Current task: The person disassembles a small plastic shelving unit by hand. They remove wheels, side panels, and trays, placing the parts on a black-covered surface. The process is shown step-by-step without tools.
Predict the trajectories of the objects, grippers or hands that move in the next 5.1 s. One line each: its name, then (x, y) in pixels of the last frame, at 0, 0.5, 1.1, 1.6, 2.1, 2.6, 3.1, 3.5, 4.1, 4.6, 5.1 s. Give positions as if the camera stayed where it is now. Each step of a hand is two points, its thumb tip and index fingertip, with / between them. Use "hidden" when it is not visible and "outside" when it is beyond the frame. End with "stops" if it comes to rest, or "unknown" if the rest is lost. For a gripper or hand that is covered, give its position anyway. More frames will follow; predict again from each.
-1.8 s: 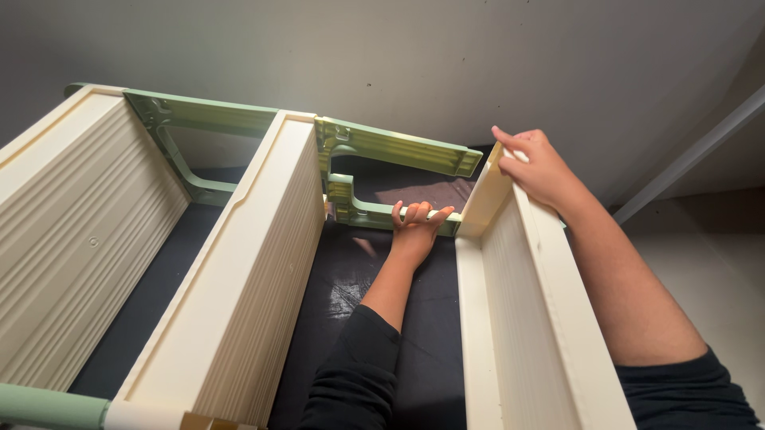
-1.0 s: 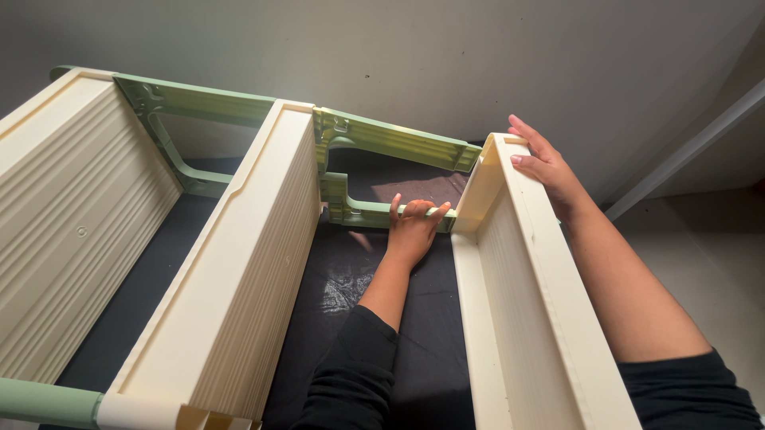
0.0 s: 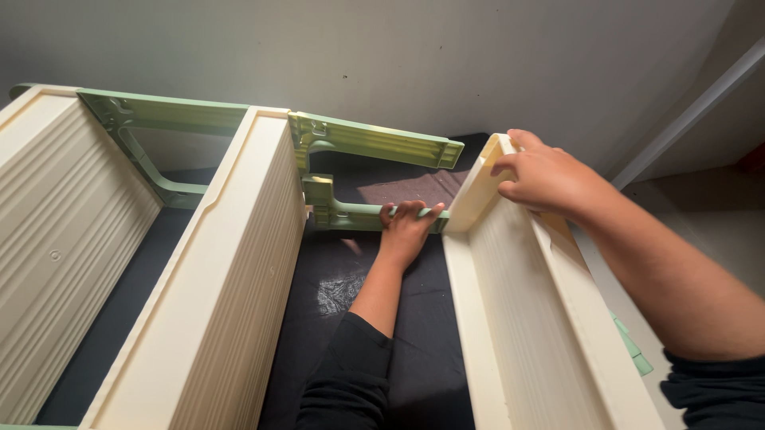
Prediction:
cream plastic tray: (526, 299) (544, 338) (471, 341) (409, 361) (408, 357) (423, 366) (415, 348) (413, 350) (425, 361) (423, 397) (423, 397)
green plastic side leg: (368, 216) (370, 212) (438, 118) (396, 157) (378, 161) (375, 155) (366, 168) (364, 169) (364, 164) (412, 140) (573, 255)
left hand: (424, 221)/(440, 207) (429, 228)/(453, 206) (352, 368)/(365, 317) (298, 406)/(324, 343) (322, 400)/(341, 356) (397, 248)/(369, 208) (371, 255)/(357, 223) (366, 239)/(343, 220) (357, 212)/(357, 201) (394, 223)/(386, 190) (543, 342)/(542, 281)
right hand: (509, 188)/(491, 171) (588, 240)/(573, 208) (582, 278)/(576, 240) (491, 309)/(483, 285) (436, 315)/(445, 262) (391, 210)/(431, 174) (381, 220)/(387, 191) (382, 227)/(389, 191) (393, 219)/(393, 180) (424, 204)/(432, 161) (538, 332)/(549, 275)

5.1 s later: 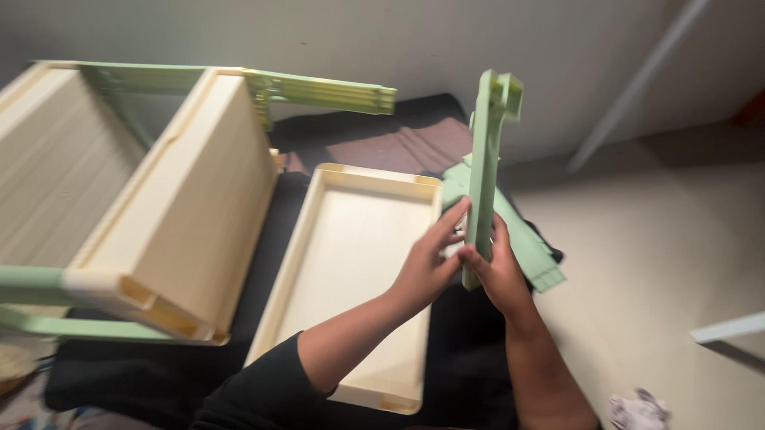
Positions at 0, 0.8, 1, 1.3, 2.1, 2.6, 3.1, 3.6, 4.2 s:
cream plastic tray: (356, 277) (356, 277) (356, 277) (356, 277) (356, 277) (348, 304) (350, 294) (436, 247) (425, 136)
green plastic side leg: (484, 177) (482, 215) (483, 214) (480, 227) stops
left hand: (467, 255)/(467, 204) (460, 296)/(460, 260) (435, 309)/(434, 269) (384, 328)/(379, 283) (357, 364)/(354, 337) (354, 414)/(360, 400) (341, 398)/(344, 392) (363, 359)/(350, 319) (344, 194)/(339, 171)
right hand: (465, 248)/(483, 207) (489, 256)/(510, 226) (486, 259)/(512, 227) (490, 258)/(520, 225) (405, 307)/(408, 277) (452, 325)/(484, 279) (440, 299)/(443, 272) (508, 249)/(520, 222) (503, 129)/(503, 131)

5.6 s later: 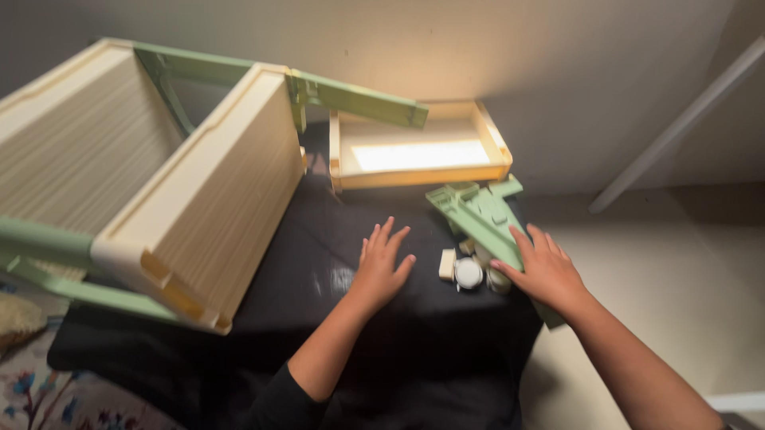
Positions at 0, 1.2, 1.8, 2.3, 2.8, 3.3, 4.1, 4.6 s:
green plastic side leg: (359, 100) (359, 100) (371, 134) (428, 195) (500, 216) (467, 212) (460, 200) (437, 205)
cream and green shelving unit: (137, 179) (137, 209) (146, 211) (156, 226) (183, 227) (192, 223) (189, 218) (156, 209)
left hand: (413, 260)/(406, 229) (250, 318)/(161, 306) (241, 324)/(186, 312) (225, 393)/(181, 369) (166, 393)/(119, 355) (174, 373)/(134, 332) (297, 345)/(295, 325) (352, 197)/(377, 133)
right hand: (493, 263)/(514, 225) (244, 358)/(232, 307) (224, 360)/(223, 301) (348, 237)/(355, 185) (417, 226)/(418, 192) (455, 226)/(468, 181) (446, 241)/(434, 193) (457, 259)/(434, 223)

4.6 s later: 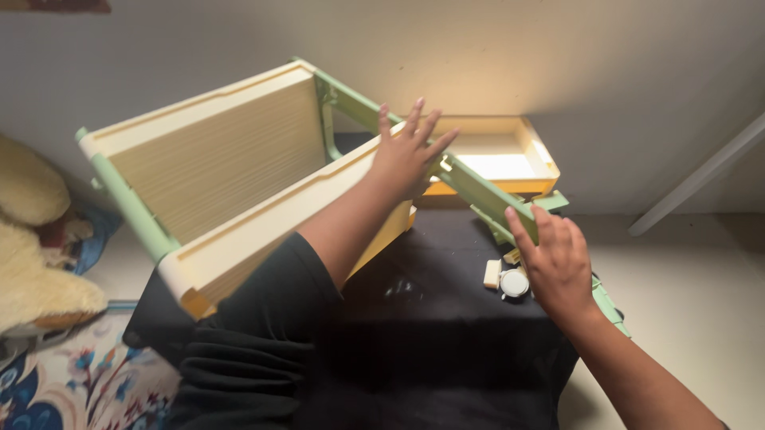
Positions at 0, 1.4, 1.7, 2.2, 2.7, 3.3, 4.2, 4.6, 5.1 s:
green plastic side leg: (496, 201) (493, 200) (522, 216) (544, 229) (530, 223) (518, 220) (491, 233) stops
cream and green shelving unit: (257, 191) (247, 185) (249, 184) (276, 191) (281, 187) (279, 183) (256, 187) (256, 187) (235, 204)
left hand: (427, 187)/(457, 129) (406, 160)/(429, 127) (404, 160)/(427, 127) (398, 160)/(419, 127) (397, 161)/(420, 128) (399, 164)/(422, 128) (367, 185)/(400, 144) (301, 247)/(322, 199) (239, 299)/(254, 256)
right hand: (527, 243)/(512, 208) (498, 218)/(483, 172) (519, 242)/(537, 191) (538, 251)/(558, 212) (520, 244)/(535, 212) (506, 243)/(536, 202) (427, 272)/(447, 232) (410, 290)/(430, 251) (413, 293)/(433, 254)

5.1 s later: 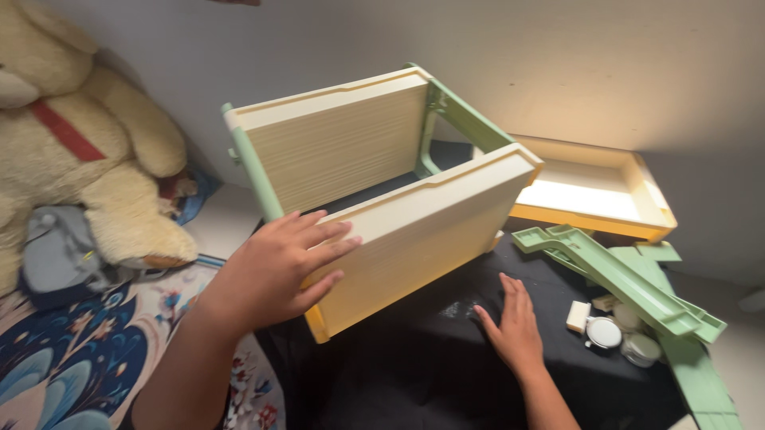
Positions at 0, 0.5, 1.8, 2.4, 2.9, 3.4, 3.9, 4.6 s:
cream and green shelving unit: (377, 191) (362, 191) (409, 222) (423, 224) (378, 210) (371, 203) (361, 202) (357, 199)
left hand: (334, 279)/(353, 242) (316, 270)/(327, 247) (526, 352)/(510, 302) (425, 330)/(402, 324) (413, 292)/(391, 301) (417, 249)/(398, 267) (423, 228)/(401, 255) (429, 268)/(441, 222)
right hand: (478, 309)/(505, 274) (475, 308)/(501, 274) (449, 397)/(536, 352) (443, 402)/(514, 367) (439, 357)/(483, 308) (442, 319)/(477, 262) (429, 273)/(441, 233) (428, 274)/(448, 224)

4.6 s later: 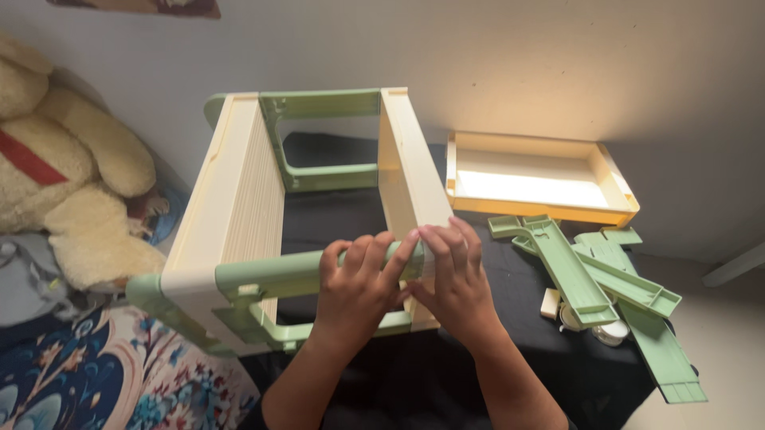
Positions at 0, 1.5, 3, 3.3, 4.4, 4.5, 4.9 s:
cream and green shelving unit: (311, 217) (320, 215) (325, 203) (319, 205) (304, 200) stops
left hand: (406, 278)/(414, 230) (367, 260)/(394, 231) (420, 312)/(434, 285) (417, 316)/(433, 286) (411, 297)/(431, 263) (413, 297)/(432, 262) (421, 301)/(437, 264)
right hand: (407, 282)/(423, 231) (447, 257)/(474, 212) (424, 312)/(457, 278) (419, 323)/(451, 294) (426, 296)/(427, 252) (426, 297)/(427, 254) (432, 300)/(433, 254)

